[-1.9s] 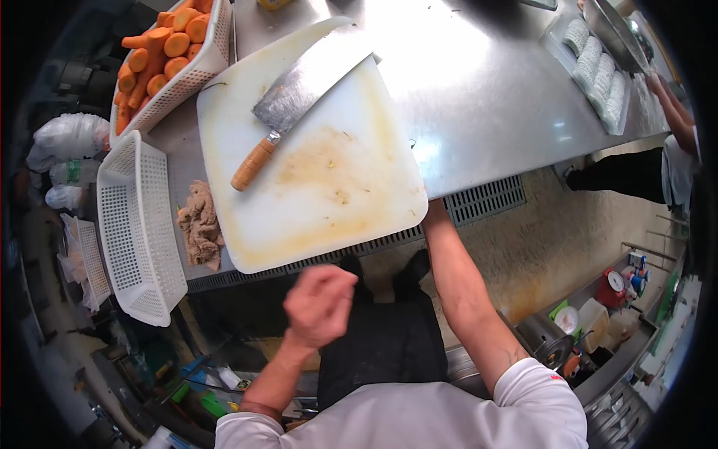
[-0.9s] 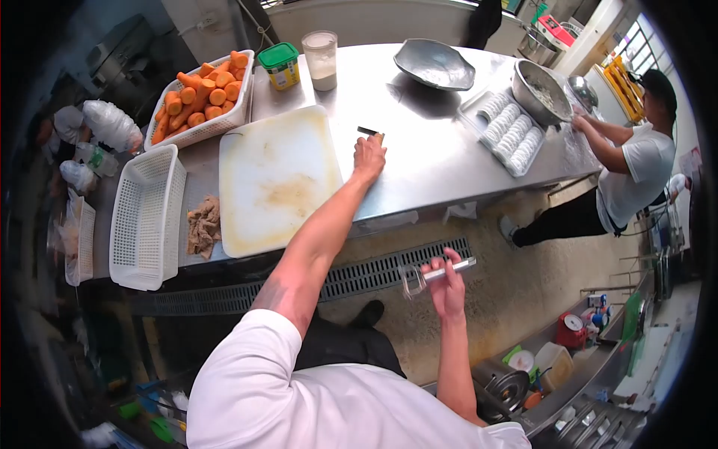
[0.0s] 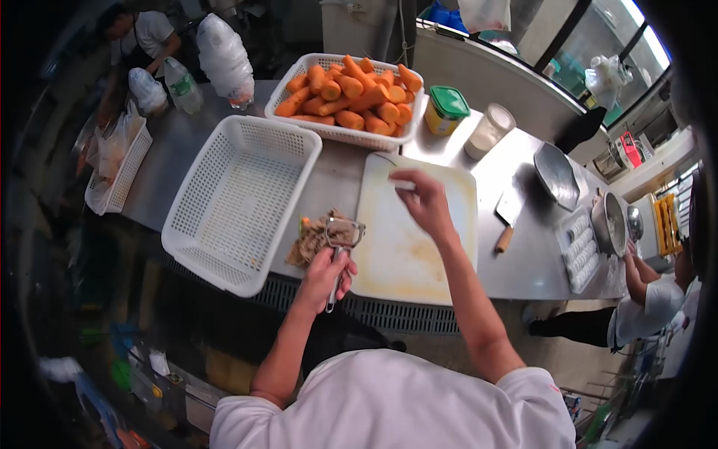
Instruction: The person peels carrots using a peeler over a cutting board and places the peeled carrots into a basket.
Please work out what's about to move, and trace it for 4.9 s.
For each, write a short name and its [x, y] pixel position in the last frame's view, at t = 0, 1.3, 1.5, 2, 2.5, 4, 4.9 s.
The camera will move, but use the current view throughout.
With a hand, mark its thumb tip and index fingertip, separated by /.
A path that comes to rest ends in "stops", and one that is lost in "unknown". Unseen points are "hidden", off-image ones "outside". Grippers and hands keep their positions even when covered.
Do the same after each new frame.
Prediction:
metal peeler: [340, 249] [422, 196] [415, 227] [417, 238] [422, 202] [421, 237] [435, 194]
tapered carrot: hidden [428, 208] [439, 205] [443, 203] [438, 208] [442, 204] [441, 210]
left hand: [344, 252]/[351, 256] [419, 215]/[423, 195] [411, 248]/[417, 228] [414, 248]/[419, 228] [420, 231]/[424, 212] [419, 244]/[425, 226] [430, 217]/[437, 198]
right hand: [401, 195]/[394, 176] [452, 193]/[432, 188] [460, 195]/[441, 188] [465, 191]/[444, 185] stops

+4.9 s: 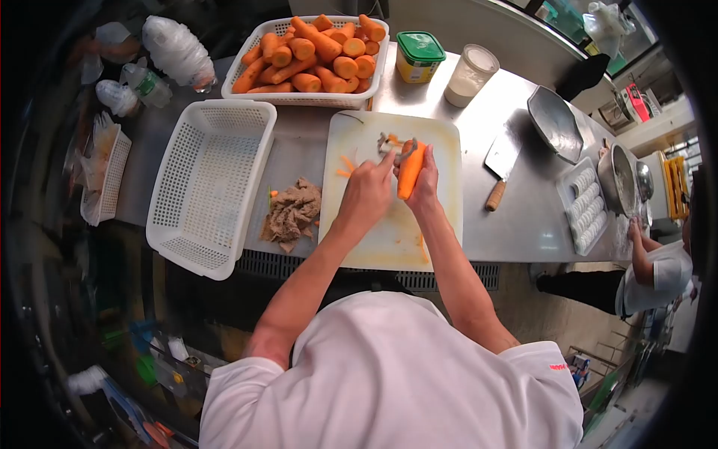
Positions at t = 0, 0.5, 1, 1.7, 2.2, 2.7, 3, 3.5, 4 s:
metal peeler: [392, 155] [391, 173] [394, 204] [392, 175] [392, 203] [386, 177] [388, 194] [391, 215] [329, 162]
tapered carrot: [411, 169] [416, 165] [422, 166] [415, 166] [427, 165] [419, 169] [423, 164] [432, 160] [420, 194]
left hand: [388, 181]/[395, 159] [393, 194]/[399, 173] [389, 211]/[396, 191] [393, 197]/[399, 177] [392, 219]/[400, 199] [387, 199]/[395, 177] [392, 206]/[398, 186] [384, 228]/[394, 203] [329, 133]/[326, 135]
right hand: [438, 145]/[412, 144] [440, 147]/[414, 145] [447, 147]/[422, 145] [441, 148]/[414, 145] [451, 149]/[425, 145] [444, 155]/[417, 149] [446, 147]/[422, 144] [455, 150]/[428, 141] [413, 193]/[412, 176]

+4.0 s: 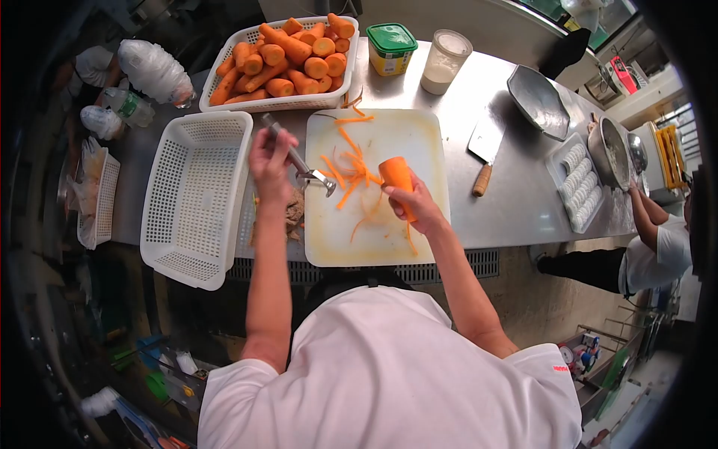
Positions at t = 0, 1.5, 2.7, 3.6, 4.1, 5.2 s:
metal peeler: [301, 164] [358, 151] [347, 145] [349, 145] [356, 148] [324, 202]
tapered carrot: [398, 186] [382, 193] [385, 190] [385, 190] [388, 192] [235, 158]
left hand: [297, 135]/[296, 137] [346, 117]/[340, 127] [343, 119]/[337, 125] [345, 118]/[338, 124] [340, 121]/[333, 126] [285, 163]/[293, 170]
right hand: [390, 186]/[389, 169] [377, 209]/[380, 177] [386, 205]/[391, 173] [386, 204]/[390, 173] [397, 207]/[399, 180] [240, 179]/[242, 153]

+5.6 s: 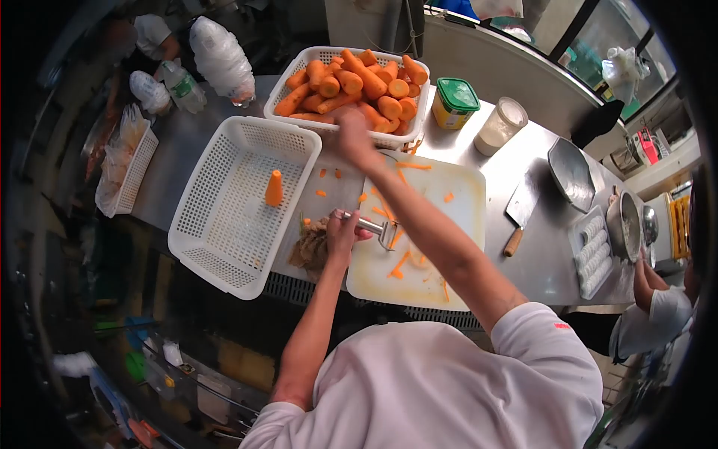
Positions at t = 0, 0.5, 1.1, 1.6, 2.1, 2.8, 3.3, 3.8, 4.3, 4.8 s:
metal peeler: [374, 228] [390, 248] [443, 208] [439, 234] [440, 215] [434, 235] [445, 195] [438, 224] [433, 246] [440, 202]
stubby carrot: hidden [421, 98] [457, 193] [462, 195] [461, 205] [458, 206] [447, 214] [454, 210] [460, 210] [446, 219]
left hand: [357, 211]/[355, 215] [383, 258]/[382, 240] [441, 226]/[439, 207] [437, 242]/[437, 219] [435, 241]/[437, 221] [432, 252]/[432, 230] [438, 224]/[438, 200] [433, 244]/[434, 223] [431, 252]/[432, 229] [432, 231]/[431, 208]
right hand: [329, 133]/[334, 123] [416, 105]/[430, 93] [482, 179]/[462, 175] [484, 183]/[463, 179] [485, 194]/[463, 187] [481, 194]/[458, 188] [474, 196]/[452, 191] [476, 191]/[452, 189] [483, 196]/[461, 189] [473, 200]/[450, 196]

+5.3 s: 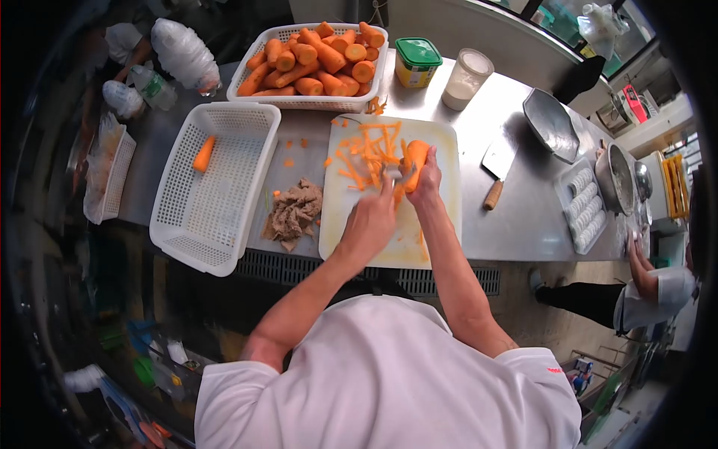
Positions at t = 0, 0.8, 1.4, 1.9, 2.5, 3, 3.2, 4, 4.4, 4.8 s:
metal peeler: [390, 178] [391, 191] [395, 150] [355, 184] [363, 156] [368, 159] [357, 154] [364, 156] [359, 151] [384, 166]
stubby carrot: [414, 166] [420, 161] [412, 168] [434, 164] [399, 205] [397, 200] [395, 202] [393, 194] [406, 207] [395, 195]
left hand: [388, 197]/[385, 174] [392, 208]/[391, 186] [393, 178]/[389, 155] [334, 190]/[335, 179] [355, 124]/[357, 134] [353, 125]/[354, 137] [351, 125]/[351, 137] [355, 124]/[354, 134] [343, 118]/[346, 130] [368, 127]/[366, 137]
right hand: [437, 147]/[412, 145] [442, 146]/[417, 143] [436, 144]/[409, 143] [449, 150]/[426, 147] [390, 221]/[389, 199] [394, 213]/[400, 191] [393, 217]/[399, 198] [392, 210]/[398, 185] [398, 214]/[402, 191] [393, 214]/[398, 191]

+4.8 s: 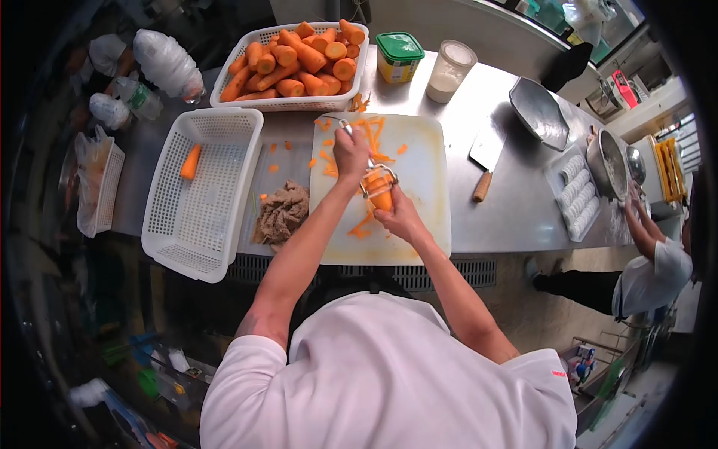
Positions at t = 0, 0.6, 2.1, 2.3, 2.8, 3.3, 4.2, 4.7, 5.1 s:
metal peeler: [368, 164] [347, 151] [324, 216] [309, 209] [290, 207] [296, 210] [304, 204] [299, 209] [359, 135]
stubby carrot: [379, 193] [387, 196] [241, 161] [225, 179] [187, 195] stops
long carrot: hidden hidden hidden hidden hidden hidden hidden [342, 53] [392, 137]
left hand: [349, 125]/[348, 135] [337, 121]/[339, 132] [310, 172]/[305, 175] [310, 178]/[305, 184] [281, 175]/[285, 183] [288, 177]/[291, 187] [295, 206]/[288, 207] [299, 223]/[294, 210] [357, 151]/[356, 132]
right hand: [378, 211]/[383, 188] [390, 211]/[395, 191] [242, 183]/[241, 150] [226, 185]/[227, 170] [426, 316]/[416, 325] [411, 352]/[401, 359] [333, 106]/[340, 98] [346, 61]/[354, 43] [414, 107]/[390, 112]

